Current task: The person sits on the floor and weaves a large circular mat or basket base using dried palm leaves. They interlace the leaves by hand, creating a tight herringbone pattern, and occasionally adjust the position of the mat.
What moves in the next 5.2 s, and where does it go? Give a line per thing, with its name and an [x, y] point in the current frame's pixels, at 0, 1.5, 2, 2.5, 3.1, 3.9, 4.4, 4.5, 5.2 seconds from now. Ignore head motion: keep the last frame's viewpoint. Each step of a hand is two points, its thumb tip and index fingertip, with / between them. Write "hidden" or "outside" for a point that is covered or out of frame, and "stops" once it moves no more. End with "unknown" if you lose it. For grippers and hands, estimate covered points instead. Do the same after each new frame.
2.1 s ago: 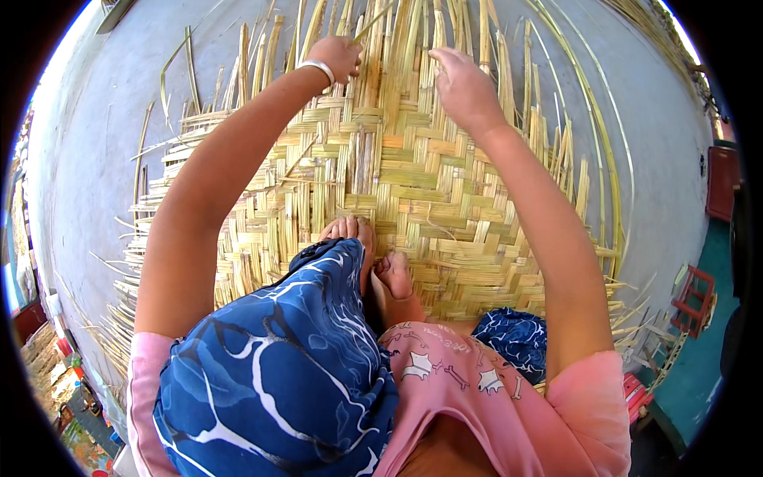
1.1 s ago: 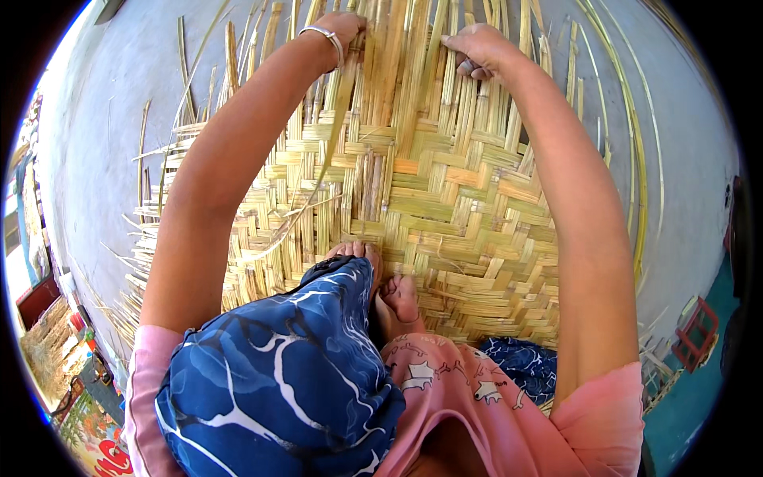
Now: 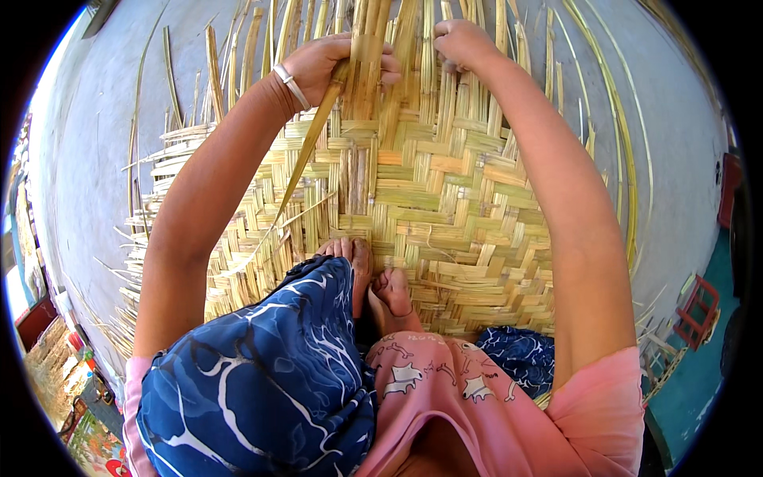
long flat dried palm strip: [320, 119] [320, 132] [347, 96] [391, 84] [389, 90] [384, 102] [335, 102] [359, 105] [330, 105]
left hand: [362, 43]/[386, 49] [375, 44]/[385, 43] [394, 66]/[401, 61] [351, 78]/[355, 72] [341, 78]/[330, 82] [341, 94]/[330, 93] [413, 121]/[424, 95] [441, 124]/[452, 99] [455, 90]/[441, 91]
right hand: [441, 45]/[438, 46] [440, 41]/[429, 40] [443, 10]/[428, 21] [481, 104]/[478, 86] [500, 115]/[500, 102] [468, 112]/[457, 104] [504, 125]/[501, 110] [528, 134]/[526, 119] [484, 78]/[485, 74]

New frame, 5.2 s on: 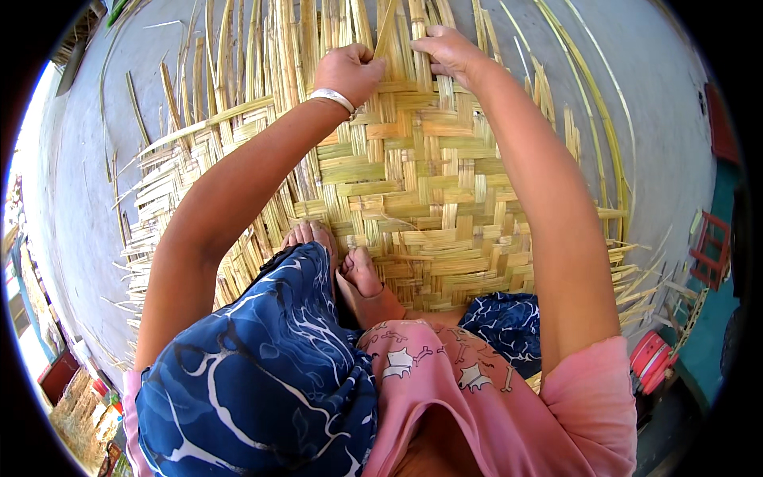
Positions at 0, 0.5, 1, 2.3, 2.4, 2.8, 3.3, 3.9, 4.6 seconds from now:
left hand: [381, 60]/[371, 66] [390, 64]/[381, 66] [383, 63]/[383, 61] [473, 81]/[456, 72] [474, 75]/[457, 68] [467, 64]/[450, 58] [465, 61]/[450, 56] [463, 63]/[446, 59] [440, 65]/[445, 65]
right hand: [408, 42]/[414, 40] [409, 38]/[408, 37] [459, 64]/[457, 58] [476, 48]/[480, 46] [469, 52]/[469, 50] [473, 45]/[471, 42] [471, 45]/[468, 41] [483, 44]/[488, 44] [477, 53]/[481, 45]

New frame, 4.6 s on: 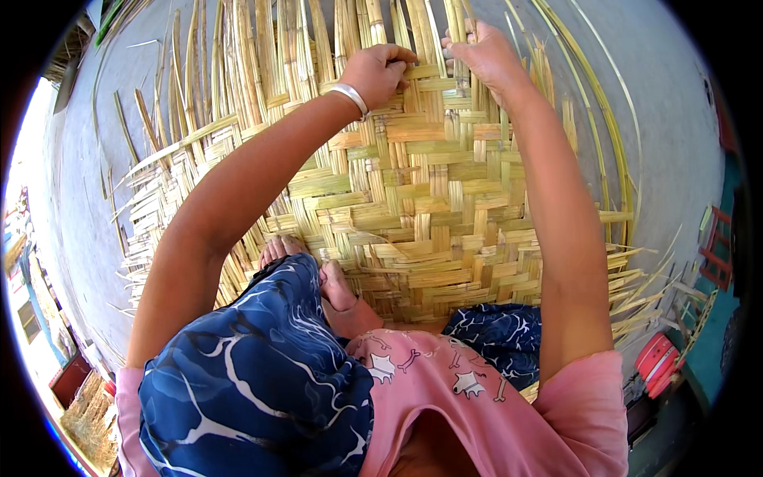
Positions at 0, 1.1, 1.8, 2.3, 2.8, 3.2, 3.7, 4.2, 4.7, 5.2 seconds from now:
long flat dried palm strip: [227, 123] [221, 125] [205, 127] [172, 141] [112, 144] [109, 94] [136, 108] [144, 187] stops
thin pale palm strip piece: hidden hidden hidden hidden hidden hidden hidden [205, 160] [183, 191] [98, 190]
left hand: [407, 61]/[415, 61] [411, 89]/[415, 76] [161, 144]/[170, 142] [108, 179]/[114, 171] [118, 194]/[140, 182] [174, 210]/[180, 190] [171, 205]/[177, 201] [65, 230]/[39, 243] [163, 166]/[179, 167] [114, 172]/[124, 169]
right hand: [448, 44]/[455, 35] [458, 47]/[480, 25] [317, 154]/[302, 121] [326, 173]/[317, 144] [109, 150]/[128, 133] [143, 119]/[139, 127] [155, 157]/[150, 170] [221, 238]/[228, 240] [326, 257]/[308, 241] [347, 251]/[333, 242]

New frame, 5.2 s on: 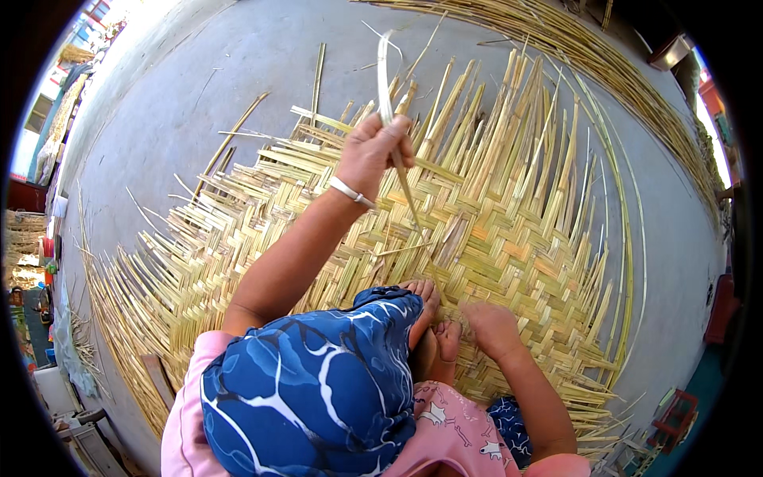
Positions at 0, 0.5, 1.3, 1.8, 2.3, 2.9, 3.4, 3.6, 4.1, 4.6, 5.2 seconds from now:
long flat dried palm strip: [429, 167] [429, 167] [409, 151] [436, 140] [422, 129] [455, 136] [378, 127] [368, 141] [377, 147] [399, 121] [421, 121]
thin pale palm strip piece: [387, 119] [395, 240] [410, 241] stops
left hand: [400, 125]/[404, 132] [276, 172]/[280, 170] [370, 143]/[379, 144] [428, 144]/[426, 139] [448, 153]/[437, 152] [448, 144]/[446, 140] [408, 151]/[410, 147] [404, 157]/[405, 153] [353, 141]/[358, 137] [393, 143]/[386, 131] [396, 146]/[391, 144]
right hand: [474, 317]/[467, 307] [526, 305]/[523, 297] [455, 179]/[455, 167] [445, 173]/[456, 172] [448, 172]/[455, 171] [452, 173]/[454, 158] [460, 182]/[454, 174] [460, 186]/[451, 181] [405, 155]/[408, 154] [408, 149]/[411, 151] [414, 148]/[414, 153]

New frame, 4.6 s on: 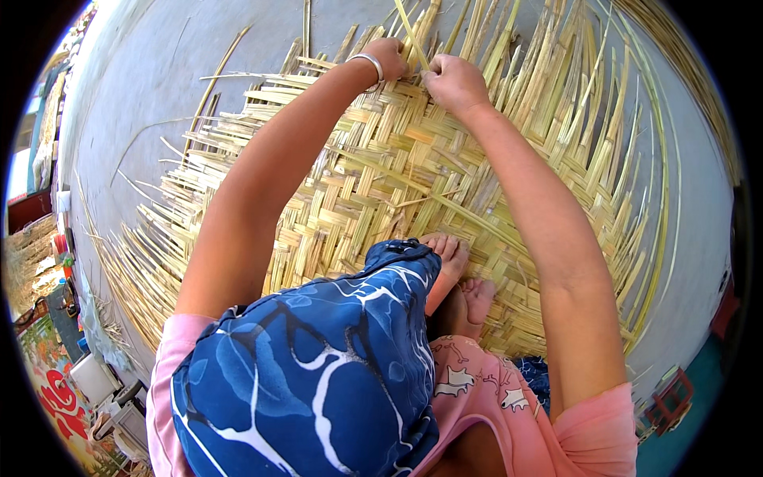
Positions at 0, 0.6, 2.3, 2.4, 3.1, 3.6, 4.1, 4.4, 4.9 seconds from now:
long flat dried palm strip: [415, 42] [443, 41] [371, 72] [371, 72] hidden hidden hidden hidden hidden
thin pale palm strip piece: [420, 187] [420, 187] [420, 187] [420, 187] [491, 212] [532, 211] [525, 170] [521, 174] [518, 157]
left hand: [407, 67]/[397, 53] [411, 69]/[404, 67] [351, 106]/[353, 97] [370, 140]/[369, 131] [443, 192]/[451, 186] [440, 181]/[429, 183] [437, 141]/[419, 136] [423, 140]/[406, 140] [406, 119]/[392, 115]
right hand: [427, 75]/[431, 76] [435, 73]/[435, 80] [425, 120]/[412, 101] [426, 119]/[415, 100] [524, 222]/[508, 212] [557, 208]/[551, 207] [557, 170]/[552, 170] [562, 177]/[559, 175] [569, 173]/[562, 172]

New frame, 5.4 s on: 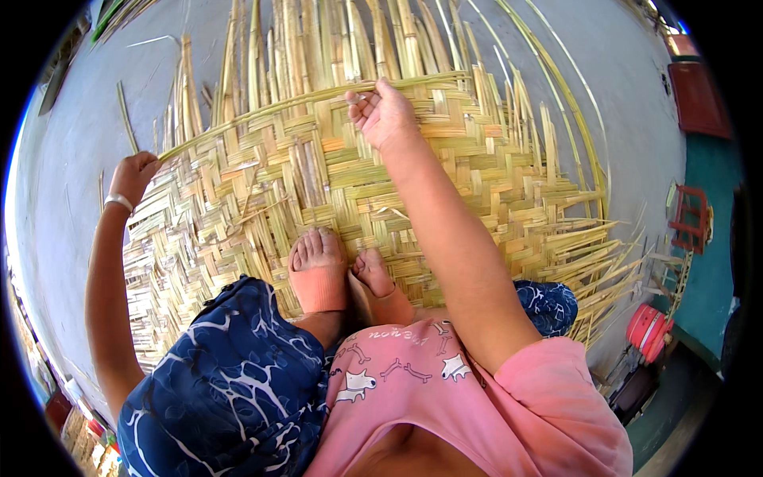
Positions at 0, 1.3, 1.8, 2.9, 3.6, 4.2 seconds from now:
thin pale palm strip piece: [292, 103] [199, 130] [445, 70] [332, 151] [372, 144] [351, 134]
left hand: [157, 163]/[155, 165] [124, 178]/[128, 171] [116, 164]/[119, 164] [344, 104]/[340, 119] [336, 181]/[331, 191] [310, 160]/[305, 163]
right hand: [382, 80]/[367, 86] [400, 78]/[380, 83] [518, 100]/[503, 97] [373, 118]/[366, 120] [400, 127]/[400, 135] [393, 118]/[393, 127]

